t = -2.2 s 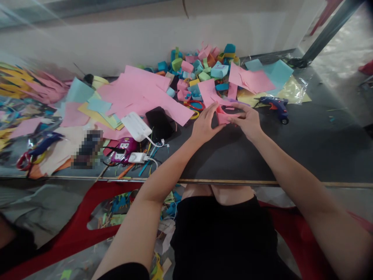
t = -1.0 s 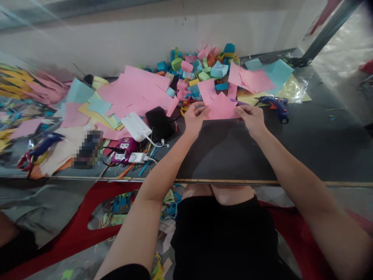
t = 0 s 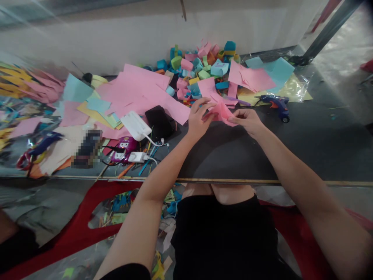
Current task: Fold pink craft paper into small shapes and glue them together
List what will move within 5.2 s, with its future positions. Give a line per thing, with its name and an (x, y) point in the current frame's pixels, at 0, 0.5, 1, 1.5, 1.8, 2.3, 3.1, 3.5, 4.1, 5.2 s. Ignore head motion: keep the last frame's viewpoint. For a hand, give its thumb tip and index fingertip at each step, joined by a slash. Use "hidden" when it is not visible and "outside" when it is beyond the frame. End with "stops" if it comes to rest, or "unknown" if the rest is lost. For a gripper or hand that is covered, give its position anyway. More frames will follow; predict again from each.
creased pink paper square: (223, 113) (225, 111) (225, 113) (230, 103) (227, 106) (224, 108) (226, 117) (222, 126) stops
left hand: (216, 112)/(213, 104) (214, 111)/(216, 105) (217, 113)/(216, 108) (213, 112)/(213, 113) (213, 111)/(213, 113) (215, 111)/(214, 112) (218, 115)/(216, 116) (214, 115)/(211, 117) (211, 102)/(218, 113) (221, 111)/(215, 122)
right hand: (224, 120)/(231, 120) (227, 116)/(234, 117) (226, 118)/(234, 118) (241, 102)/(246, 106) (236, 104)/(241, 106) (236, 106)/(236, 106) (228, 119)/(227, 114) (237, 127)/(230, 120) (220, 129)/(219, 126) (223, 116)/(229, 122)

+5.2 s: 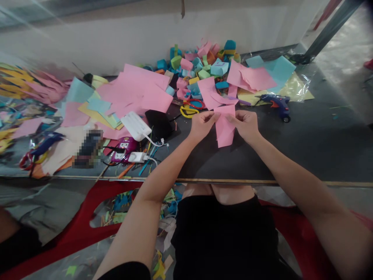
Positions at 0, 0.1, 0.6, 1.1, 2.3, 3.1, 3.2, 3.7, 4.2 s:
creased pink paper square: (224, 125) (224, 125) (225, 125) (224, 125) (217, 115) (218, 109) (218, 109) (221, 105) (218, 103)
left hand: (221, 111)/(215, 122) (221, 112)/(215, 122) (222, 112)/(216, 123) (220, 111)/(212, 123) (208, 102)/(209, 111) (220, 111)/(211, 121) (220, 111)/(211, 121) (226, 115)/(218, 127) (225, 113)/(215, 126)
right hand: (223, 116)/(229, 122) (223, 115)/(229, 122) (223, 116)/(231, 123) (227, 112)/(232, 122) (216, 126)/(223, 129) (216, 121)/(223, 126) (216, 121)/(223, 126) (218, 118)/(223, 123) (228, 110)/(228, 119)

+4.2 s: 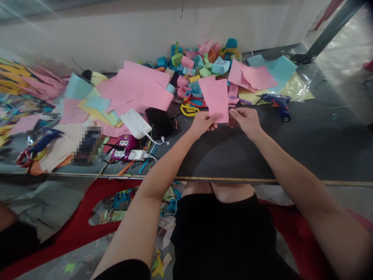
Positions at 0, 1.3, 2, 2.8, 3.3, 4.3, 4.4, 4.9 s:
creased pink paper square: (219, 102) (228, 106) (229, 108) (223, 114) (226, 118) (223, 111) (221, 107) (225, 101)
left hand: (225, 111)/(215, 124) (219, 111)/(216, 110) (222, 118)/(222, 119) (217, 110)/(218, 110) (222, 120)/(225, 120) (207, 103)/(210, 104) (201, 101)/(205, 100) (228, 128)/(231, 122)
right hand: (228, 108)/(228, 118) (225, 119)/(223, 120) (228, 113)/(226, 113) (232, 112)/(233, 109) (228, 121)/(230, 116) (242, 110)/(243, 104) (245, 108)/(246, 100) (229, 108)/(227, 114)

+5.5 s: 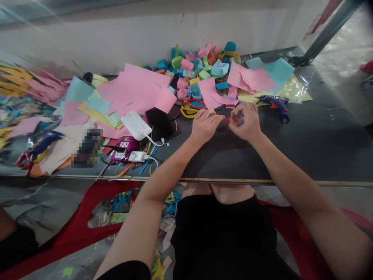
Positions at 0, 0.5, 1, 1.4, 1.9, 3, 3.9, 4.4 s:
creased pink paper square: (227, 121) (226, 118) (225, 116) (220, 108) (222, 112) (220, 115) stops
left hand: (219, 117)/(222, 118) (216, 115)/(219, 115) (215, 114)/(218, 114) (221, 114)/(213, 99) unknown
right hand: (230, 118)/(230, 112) (234, 117)/(236, 112) (235, 116)/(232, 108) (225, 112)/(224, 118) (225, 114)/(225, 115) (221, 116)/(222, 122) (223, 116)/(224, 118) (224, 115)/(224, 118)

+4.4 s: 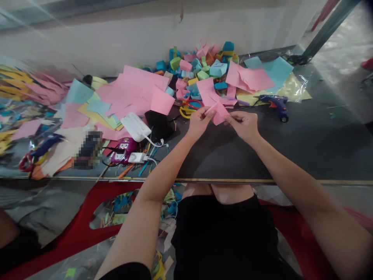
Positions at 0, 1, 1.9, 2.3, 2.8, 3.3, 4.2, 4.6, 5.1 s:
creased pink paper square: (219, 114) (215, 124) (223, 131) (221, 125) (224, 125) (227, 123) (219, 114) (222, 109) (222, 117)
left hand: (215, 110)/(215, 112) (216, 112)/(214, 115) (225, 123)/(219, 130) (221, 118)/(214, 128) (220, 119)/(222, 121) (220, 122)/(221, 121) (213, 117)/(215, 115) (223, 123)/(222, 119) (218, 117)/(219, 116)
right hand: (223, 115)/(223, 118) (217, 124)/(222, 127) (221, 119)/(225, 121) (221, 118)/(225, 120) (226, 117)/(227, 119) (225, 122)/(225, 121) (226, 118)/(224, 114) (225, 109)/(223, 119) (225, 118)/(221, 116)

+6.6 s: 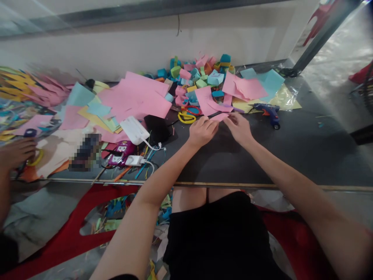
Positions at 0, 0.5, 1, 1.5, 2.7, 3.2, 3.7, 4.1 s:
creased pink paper square: (220, 118) (225, 125) (224, 127) (223, 128) (224, 126) (224, 117) (225, 119) (227, 122)
left hand: (217, 124)/(217, 123) (230, 122)/(232, 113) (221, 121)/(223, 121) (222, 123)/(225, 123) (221, 121)/(224, 119) (226, 125)/(222, 115) (218, 120)/(222, 120) (220, 123)/(225, 123)
right hand: (224, 118)/(227, 119) (227, 125)/(225, 128) (229, 121)/(231, 118) (230, 125)/(236, 123) (227, 121)/(226, 120) (228, 117)/(230, 119) (229, 120)/(232, 116) (229, 125)/(229, 122)

